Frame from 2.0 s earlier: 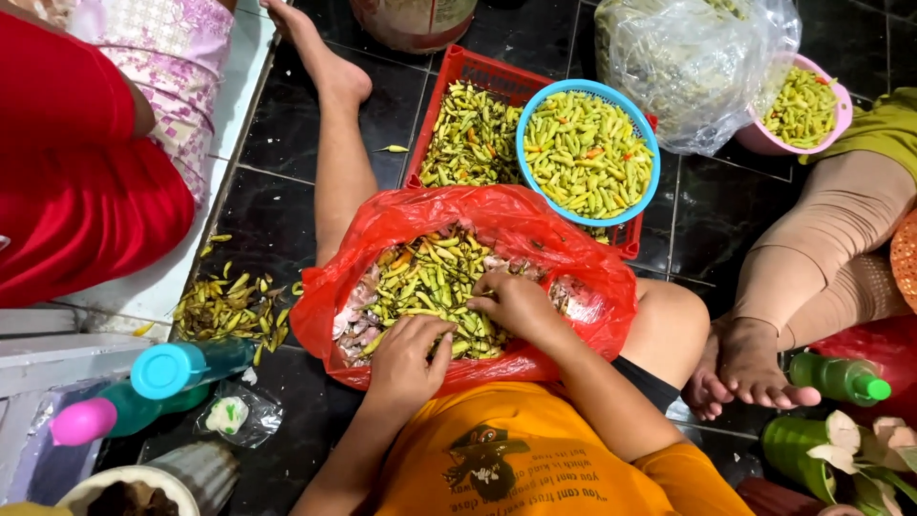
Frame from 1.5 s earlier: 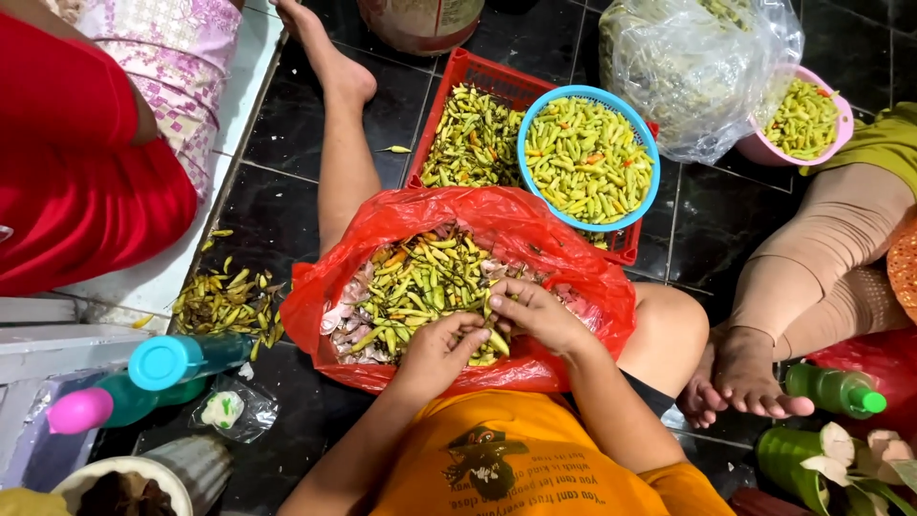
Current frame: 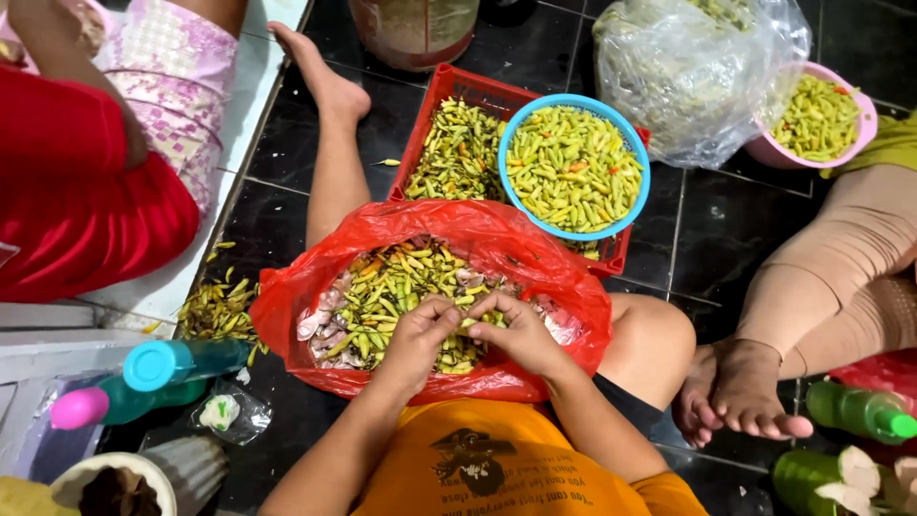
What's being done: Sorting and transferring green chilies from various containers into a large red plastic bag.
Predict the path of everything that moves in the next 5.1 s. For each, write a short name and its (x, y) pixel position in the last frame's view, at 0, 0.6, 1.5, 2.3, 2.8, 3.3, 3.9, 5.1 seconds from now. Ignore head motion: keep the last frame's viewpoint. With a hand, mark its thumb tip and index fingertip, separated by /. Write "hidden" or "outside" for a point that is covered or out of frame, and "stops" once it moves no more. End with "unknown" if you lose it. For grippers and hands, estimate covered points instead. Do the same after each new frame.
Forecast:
large red plastic bag: (434, 298) (434, 298) (434, 298) (434, 298) (434, 298) (434, 298) (434, 298) (474, 303)
handful of green chilies: (480, 318) (482, 303) hidden (509, 288) (499, 301) (480, 319) (558, 235) hidden
left hand: (454, 310)/(453, 324) (431, 337)/(427, 331) (435, 326)/(420, 312) (437, 328)/(430, 319) (456, 333)/(461, 320) (447, 326)/(445, 317) (432, 337)/(435, 331) (349, 321)/(316, 296)
right hand: (473, 331)/(475, 314) (481, 317)/(465, 293) (474, 313)/(473, 300) (523, 283)/(503, 276) (512, 298)/(488, 284) (474, 326)/(469, 316) (537, 248)/(536, 237) (650, 212)/(621, 218)

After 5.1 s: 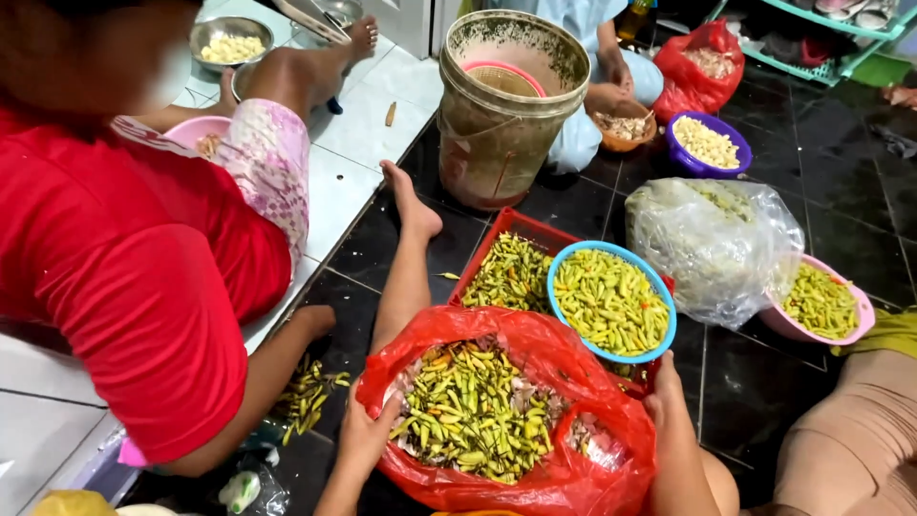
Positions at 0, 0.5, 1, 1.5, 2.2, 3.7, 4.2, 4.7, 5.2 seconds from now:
large red plastic bag: (504, 409) (513, 410) (538, 426) (521, 406) (514, 410) (554, 448) (546, 450) (542, 442) (547, 407)
left hand: (396, 401)/(370, 374) (417, 403)/(389, 378) (459, 413)/(447, 371) (444, 395)/(440, 364) (449, 413)/(445, 374) (468, 454)/(461, 420) (456, 467)/(391, 404) (493, 432)/(464, 396) (521, 426)/(499, 380)
right hand: (670, 345)/(643, 348) (654, 334)/(623, 331) (629, 382)/(615, 379) (594, 383)/(602, 371) (600, 406)/(600, 398) (653, 426)/(653, 418) (655, 410)/(653, 401) (558, 407)/(558, 392) (511, 392)/(501, 380)

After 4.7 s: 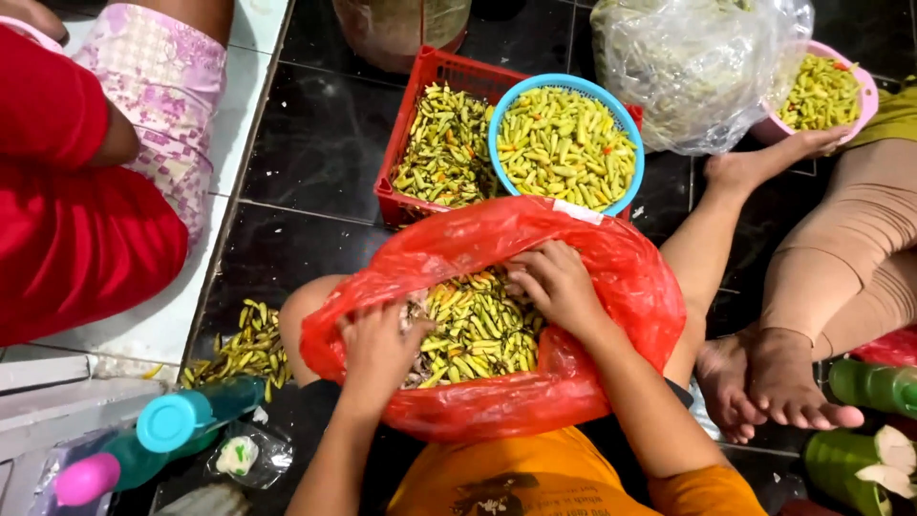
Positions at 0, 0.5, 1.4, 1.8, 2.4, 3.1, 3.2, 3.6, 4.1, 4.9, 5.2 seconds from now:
large red plastic bag: (499, 318) (483, 292) stops
handful of green chilies: hidden hidden (487, 349) (483, 348) (472, 337) (496, 337) (495, 347) (462, 355) (469, 348) (459, 348) (456, 348)
left hand: (445, 321)/(412, 289) (424, 335)/(387, 287) (473, 361)/(470, 340) (462, 352)/(477, 350) (454, 340)/(451, 337) (418, 349)/(412, 333) (413, 372)/(400, 356) (449, 369)/(441, 359) (447, 373)/(444, 376) (398, 347)/(386, 337) (439, 369)/(434, 364)
right hand: (509, 279)/(508, 264) (460, 274)/(447, 263) (489, 349)/(484, 341) (484, 342)/(476, 335) (466, 347)/(461, 328) (498, 329)/(481, 327) (492, 331)/(474, 328) (445, 368)/(440, 350) (469, 348)/(457, 336) (455, 335)/(446, 316) (449, 354)/(437, 343)

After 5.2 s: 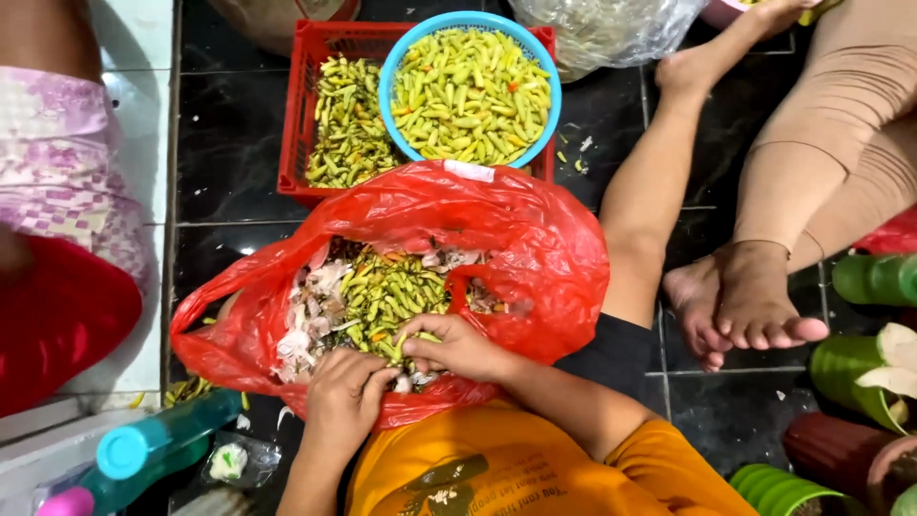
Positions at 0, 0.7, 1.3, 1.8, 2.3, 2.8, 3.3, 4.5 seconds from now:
handful of green chilies: (415, 341) (451, 333) (420, 344) (430, 349) (461, 311) (432, 323) (444, 324) (455, 301)
left hand: (392, 371)/(386, 367) (373, 356)/(352, 343) (387, 345)/(381, 348) (390, 355)/(398, 365) (392, 325)/(371, 307) (397, 326)/(402, 328) (404, 314)/(412, 317) (382, 324)/(379, 307)
right hand: (408, 349)/(396, 341) (437, 316)/(428, 308) (415, 355)/(407, 339) (425, 354)/(416, 343) (455, 298)/(445, 291) (415, 341)/(413, 311) (427, 335)/(423, 320) (441, 312)/(439, 301)

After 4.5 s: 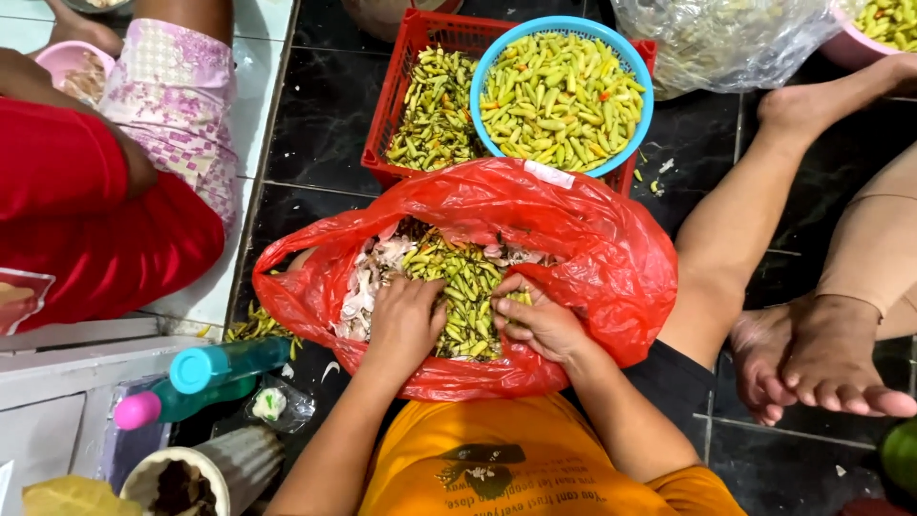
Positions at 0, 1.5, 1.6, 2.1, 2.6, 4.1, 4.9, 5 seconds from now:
handful of green chilies: (517, 298) (500, 317) (505, 317) (508, 311) (519, 311) (482, 267) (474, 296) (479, 295)
left hand: (443, 305)/(443, 289) (484, 323)/(479, 293) (482, 316)/(480, 302) (484, 314)/(482, 308) (484, 323)/(486, 323) (432, 293)/(437, 284) (448, 311)/(436, 285) (455, 313)/(449, 295)
right hand: (501, 305)/(501, 295) (488, 320)/(480, 303) (488, 333)/(483, 303) (493, 311)/(492, 300) (498, 307)/(496, 304) (472, 274)/(464, 260) (462, 304)/(454, 292) (465, 300)/(459, 290)

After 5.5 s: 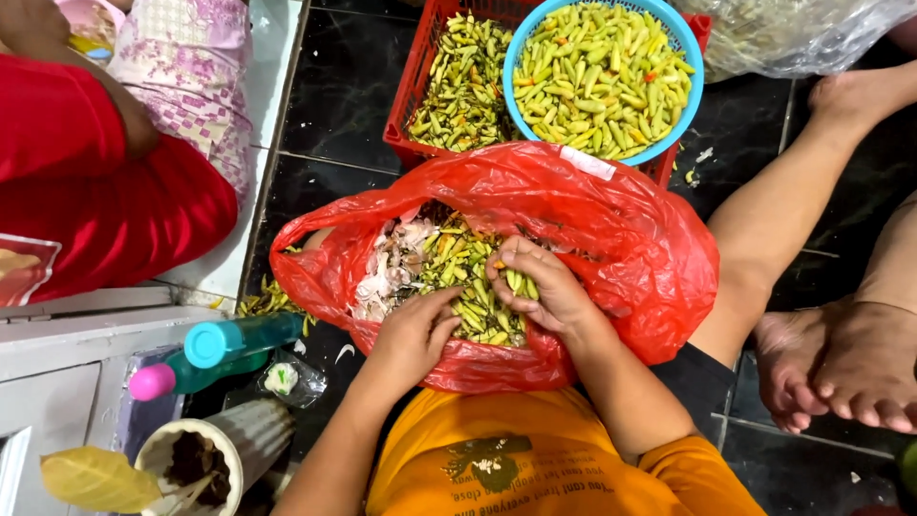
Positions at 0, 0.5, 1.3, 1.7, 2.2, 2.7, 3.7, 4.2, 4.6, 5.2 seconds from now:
handful of green chilies: (519, 282) (509, 275) (509, 275) (512, 281) (516, 291) (520, 301) (555, 270) (574, 253) (572, 266) (527, 269)
left hand: (456, 325)/(462, 297) (452, 323)/(453, 308) (368, 300)/(369, 291) (243, 301)/(190, 295) unknown
right hand: (506, 257)/(504, 258) (489, 274)/(486, 274) (486, 280)/(480, 271) (466, 325)/(466, 321) (478, 335)/(496, 322) (504, 317)/(496, 310) (505, 336)/(499, 318) (573, 232)/(563, 237) (570, 235)/(551, 237) (515, 277)/(506, 253)

